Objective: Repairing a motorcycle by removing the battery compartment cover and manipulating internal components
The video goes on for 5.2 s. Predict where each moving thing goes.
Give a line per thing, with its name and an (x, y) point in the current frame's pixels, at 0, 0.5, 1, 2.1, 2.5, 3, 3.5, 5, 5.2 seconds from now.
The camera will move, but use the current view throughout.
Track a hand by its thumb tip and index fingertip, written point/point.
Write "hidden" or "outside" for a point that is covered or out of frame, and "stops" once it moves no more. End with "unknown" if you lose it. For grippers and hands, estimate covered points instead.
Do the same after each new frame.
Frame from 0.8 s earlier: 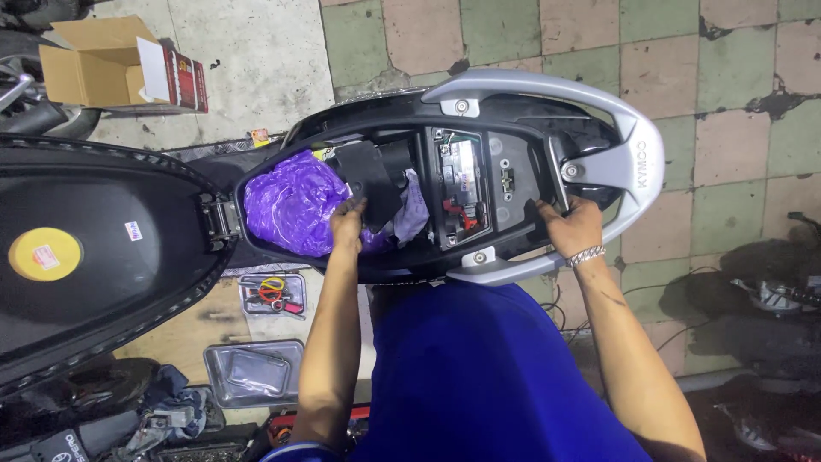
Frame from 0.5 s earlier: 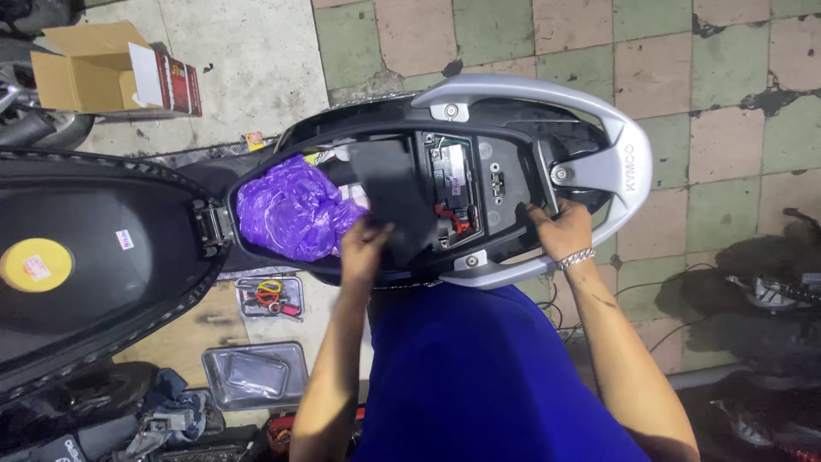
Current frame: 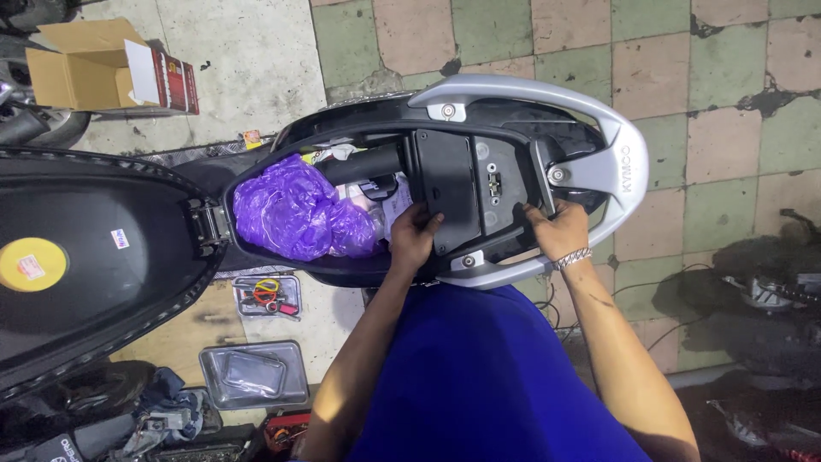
black plastic battery cover: (448, 187) (448, 189) (447, 189) (448, 187) (281, 212) (291, 219) stops
long screwdriver with dark handle: (543, 182) (543, 183) (543, 184) (546, 180) (534, 191) (447, 274) (420, 272) hidden hidden
left hand: (442, 215)/(432, 205) (443, 214)/(435, 212) (440, 218)/(432, 213) (436, 209)/(429, 208) (276, 234)/(263, 232) (358, 193)/(351, 192) (358, 253)/(357, 246) (274, 438)/(279, 442) (297, 428)/(302, 435)
right hand: (528, 206)/(537, 220) (531, 209)/(539, 221) (530, 211)/(538, 225) (532, 209)/(539, 224) (523, 216)/(535, 227) (457, 295)/(467, 297) (425, 292)/(436, 302) (272, 323)/(272, 325) (244, 278)/(252, 278)

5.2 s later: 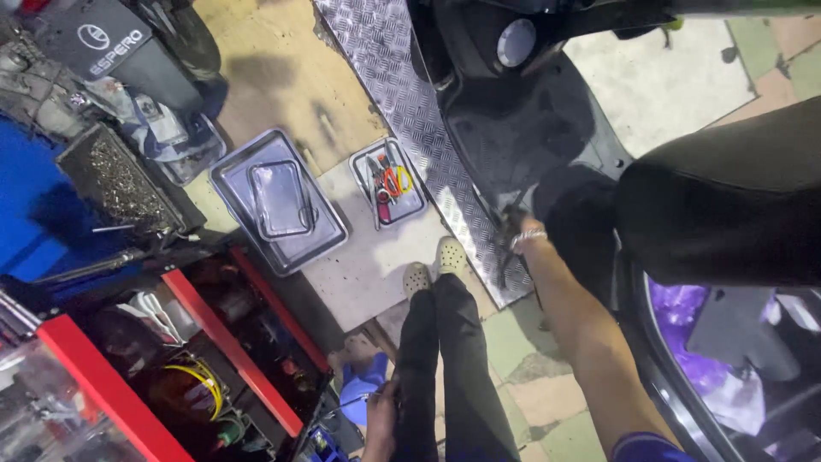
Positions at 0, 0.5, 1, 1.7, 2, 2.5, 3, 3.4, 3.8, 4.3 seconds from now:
black plastic battery cover: (731, 323) (731, 323) (731, 323) (731, 387) (768, 436) (814, 415) (758, 403) (763, 404) (768, 403) (754, 400)
purple plastic bag: (680, 323) (680, 323) (680, 323) (680, 323) (688, 293) (717, 364) (706, 365) stops
round container with clear lid: hidden hidden hidden hidden hidden (669, 238) (646, 235) (728, 286) (719, 297) (678, 303)
green and white pen: hidden hidden hidden hidden hidden (661, 271) (661, 271) (672, 271) (687, 270) (653, 258)
left hand: (396, 377)/(400, 392) (435, 368)/(440, 358) (630, 418)/(612, 400) (733, 406)/(695, 383) (689, 322)/(697, 257) (723, 406)/(741, 388) (653, 248)/(610, 237) (727, 303)/(707, 296) (735, 320)/(702, 304) (678, 269)/(661, 268)
right hand: (508, 206)/(507, 214) (453, 353)/(445, 335) (640, 412)/(617, 405) (781, 425)/(752, 419) (791, 453)/(762, 461) (809, 435)/(796, 459) (751, 418)/(739, 441) (753, 419)/(738, 438) (761, 418)/(752, 442) (745, 418)/(735, 441)

